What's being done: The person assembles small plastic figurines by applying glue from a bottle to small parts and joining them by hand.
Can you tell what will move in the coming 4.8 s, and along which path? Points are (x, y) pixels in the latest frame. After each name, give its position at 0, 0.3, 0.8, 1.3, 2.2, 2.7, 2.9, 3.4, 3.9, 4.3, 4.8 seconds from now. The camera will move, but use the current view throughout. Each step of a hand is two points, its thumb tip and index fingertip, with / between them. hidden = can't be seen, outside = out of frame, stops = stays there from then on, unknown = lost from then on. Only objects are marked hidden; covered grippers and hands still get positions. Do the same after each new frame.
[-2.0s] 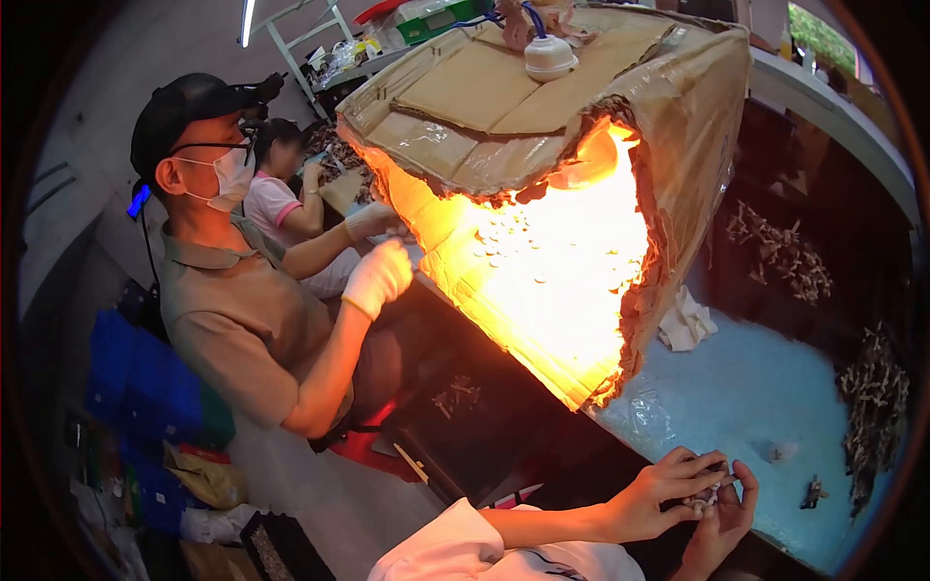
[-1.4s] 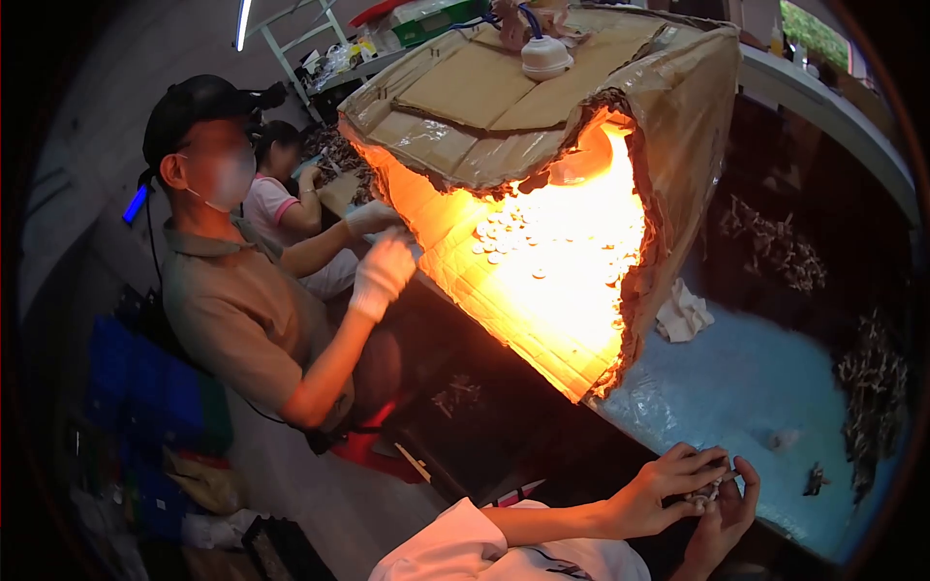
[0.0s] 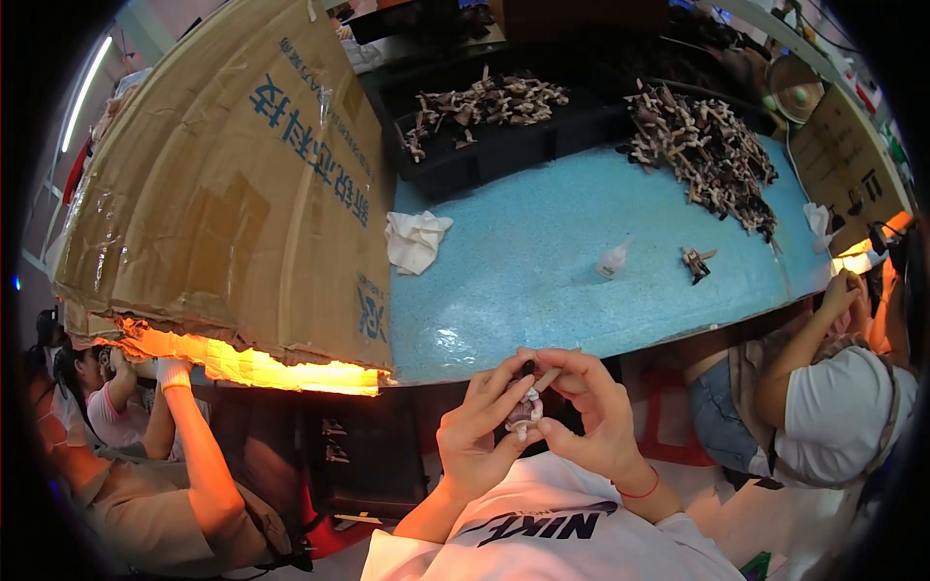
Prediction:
small plastic figurine with sword: (697, 264) (697, 264) (697, 264) (697, 264) (697, 264) (697, 264) (697, 264) (697, 264) (697, 264) (697, 264) (690, 283)
left hand: (539, 429)/(531, 379) (509, 452)/(530, 388) (459, 411)/(502, 390) (454, 384)/(534, 383) (414, 146)/(441, 139) (495, 426)/(497, 423) (370, 365)/(378, 360) (336, 288)/(333, 282) (307, 309)/(295, 293) (459, 370)/(470, 360) (510, 360)/(514, 335)
right hand: (541, 430)/(543, 355) (544, 437)/(591, 342) (530, 427)/(543, 376) (527, 431)/(543, 379) (605, 373)/(616, 341) (609, 362)/(601, 351) (584, 363)/(574, 353) (555, 370)/(541, 361) (546, 388)/(538, 375) (630, 324)/(628, 314) (674, 301)/(694, 274)

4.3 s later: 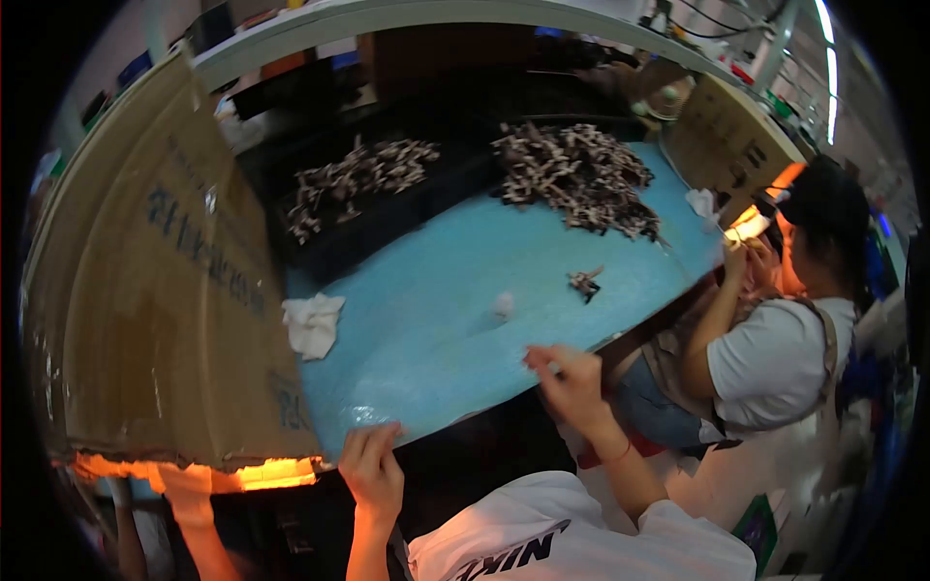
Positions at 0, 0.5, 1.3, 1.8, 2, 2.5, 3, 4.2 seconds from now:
small plastic figurine with sword: (584, 285) (586, 304) (450, 430) (435, 433) (425, 441) (425, 443) (423, 443) (428, 452)
white glue bottle with thin nozzle: (501, 308) (501, 308) (510, 306) (537, 432) (532, 466) (522, 472) (520, 470) (531, 463)
left hand: (385, 440)/(393, 429) (430, 420)/(427, 397) (445, 440)/(446, 426) (442, 442)/(424, 433) (435, 445)/(412, 439) (434, 447)/(411, 440) (437, 448)/(411, 440) (442, 459)/(414, 449)
right hand: (535, 359)/(530, 351) (574, 324)/(588, 295) (510, 323)/(517, 300) (539, 453)/(547, 424) (527, 485)/(538, 455) (516, 490)/(528, 460) (513, 491)/(527, 459) (518, 486)/(533, 452)

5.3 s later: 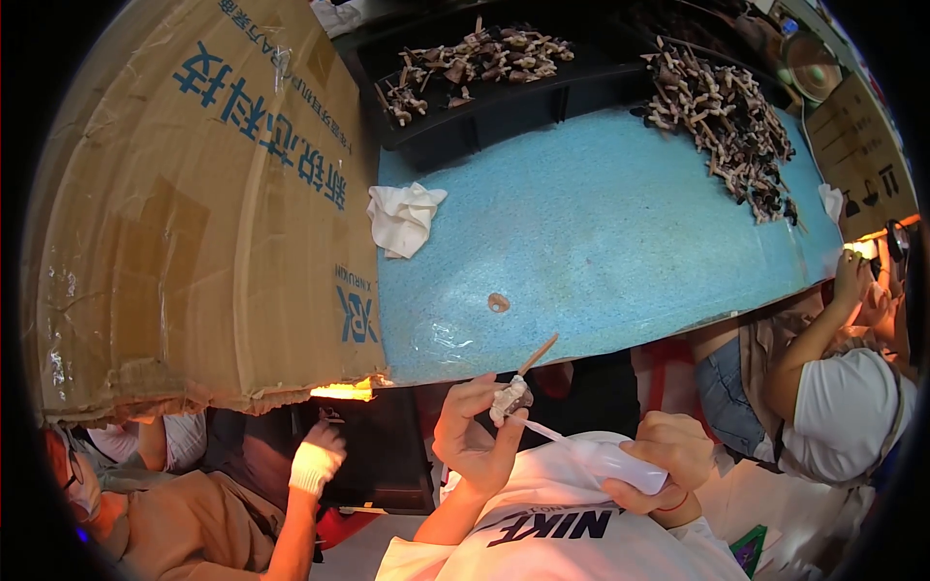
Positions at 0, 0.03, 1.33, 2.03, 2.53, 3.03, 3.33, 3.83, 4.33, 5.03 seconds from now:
small plastic figurine with sword: (510, 399) (510, 399) (490, 386) (442, 373) (457, 377) (488, 378) (485, 380) (488, 380) (500, 375) (522, 388)
white glue bottle with thin nozzle: (620, 465) (622, 465) (628, 262) (617, 243) stops
small round beige plastic part: (498, 302) (498, 302) (498, 302) (498, 302) (521, 314) (506, 398) (504, 391) (506, 389) (521, 388) (540, 410)
left hand: (520, 412)/(493, 395) (520, 412)/(493, 395) (497, 399)/(483, 389) (448, 383)/(434, 380) (466, 386)/(445, 379) (488, 388)/(468, 382) (483, 387)/(468, 385) (475, 386)/(472, 383) (488, 404)/(485, 371) (518, 415)/(512, 384)
right hand: (597, 481)/(623, 450) (599, 480)/(624, 450) (622, 284)/(633, 259) (578, 312)/(567, 294) (525, 319)/(517, 308) (522, 392)/(517, 375) (518, 389)/(517, 374) (516, 385)/(519, 375) (525, 390)/(533, 378) (546, 401)/(537, 324)

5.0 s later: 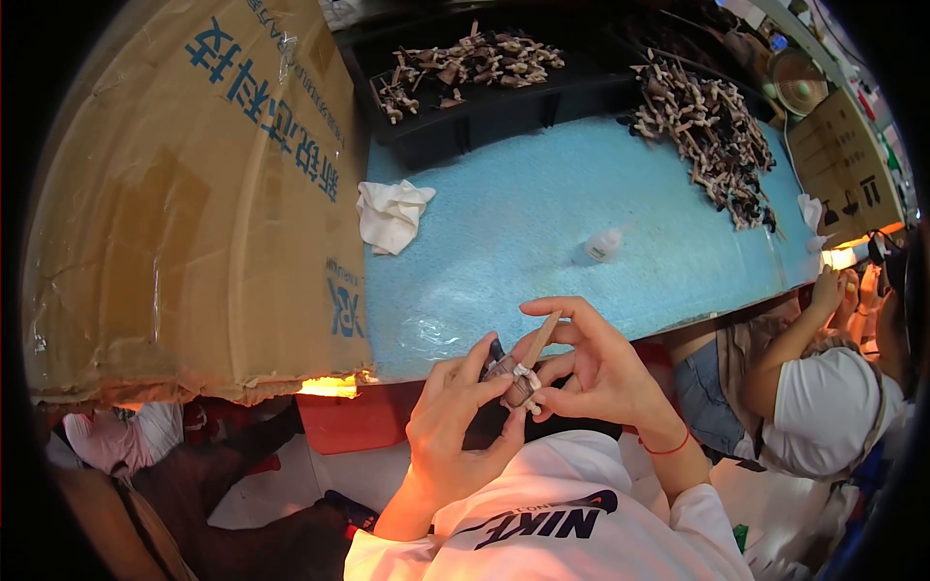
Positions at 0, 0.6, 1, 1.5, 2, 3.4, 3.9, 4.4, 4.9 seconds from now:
small plastic figurine with sword: (513, 382) (506, 371) (502, 369) (517, 381) (523, 393) (525, 390) (543, 382) (546, 376) (547, 375)
small round beige plastic part: (532, 402) (521, 388) (482, 381) (495, 385) (496, 399) (527, 415) (552, 404) (556, 397) (562, 394)
left hand: (508, 410)/(504, 378) (505, 392)/(494, 355) (463, 381)/(495, 352) (456, 378)/(515, 371) (480, 410)/(520, 378) (529, 418)/(520, 364) (554, 405)/(536, 359) (557, 397)/(542, 352) (563, 395)/(548, 348)
right hand: (537, 394)/(528, 319) (518, 384)/(519, 301) (537, 379)/(545, 301) (519, 402)/(539, 356) (531, 413)/(548, 365) (541, 409)/(558, 300) (551, 396)/(581, 290) (563, 392)/(591, 285) (569, 394)/(597, 280)

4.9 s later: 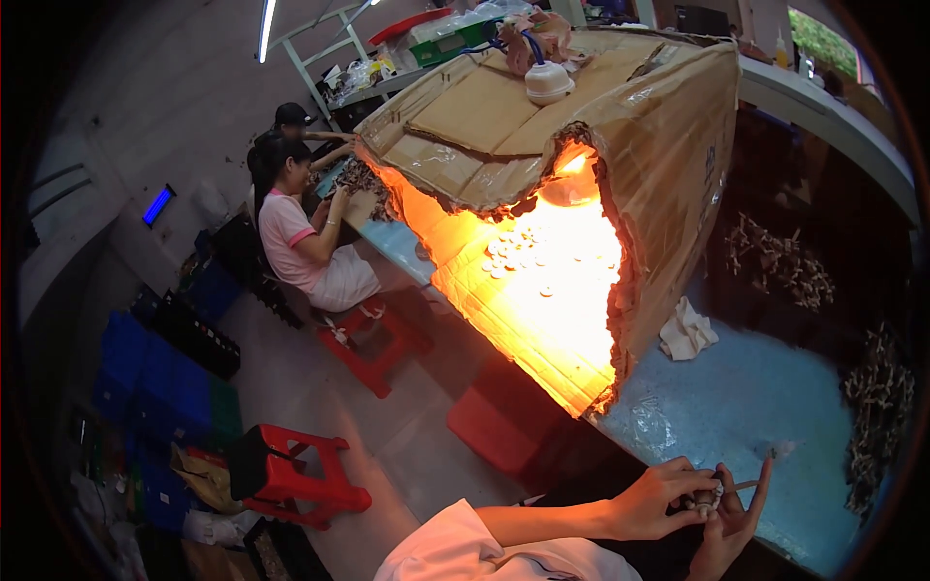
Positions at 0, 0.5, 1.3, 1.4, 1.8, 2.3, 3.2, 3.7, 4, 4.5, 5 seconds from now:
small round beige plastic part: (705, 513) (705, 517) (698, 525) (696, 527) (700, 529) (706, 528) (714, 519) (694, 505) (695, 502) (691, 478) (695, 474)
left hand: (697, 519)/(719, 481) (696, 523)/(717, 486) (680, 527)/(718, 489) (686, 532)/(718, 489) (690, 528)/(721, 489) (683, 529)/(717, 490) (697, 524)/(733, 488) (677, 509)/(712, 473) (680, 511)/(713, 471) (669, 471)/(689, 493) (679, 449)/(717, 481)
right hand: (713, 512)/(768, 463) (714, 518)/(769, 469) (715, 517)/(772, 468) (704, 523)/(773, 468) (706, 518)/(770, 462) (714, 515)/(757, 458) (721, 505)/(781, 460) (706, 505)/(765, 448) (706, 506)/(764, 449) (692, 515)/(764, 466) (699, 507)/(757, 473)

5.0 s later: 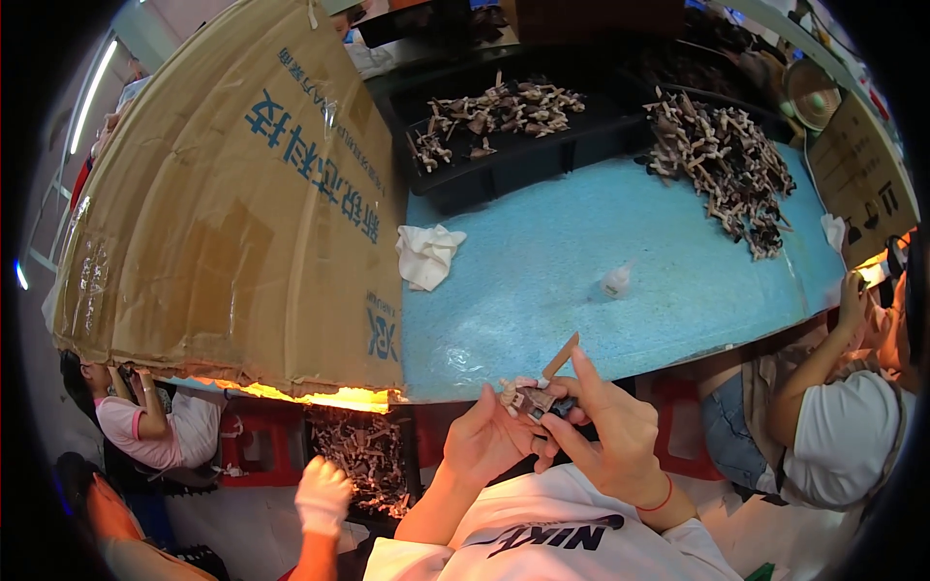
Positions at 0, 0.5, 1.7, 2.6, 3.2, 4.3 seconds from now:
left hand: (477, 382)/(547, 380) (500, 379)/(543, 374) (544, 311)/(558, 315) (333, 285)/(337, 291) (405, 430)/(401, 415) (611, 400)/(602, 350)
right hand: (547, 419)/(577, 353) (551, 425)/(566, 376) (617, 397)/(617, 372) (566, 402)/(558, 387) (563, 405)/(559, 385) (644, 352)/(656, 326)

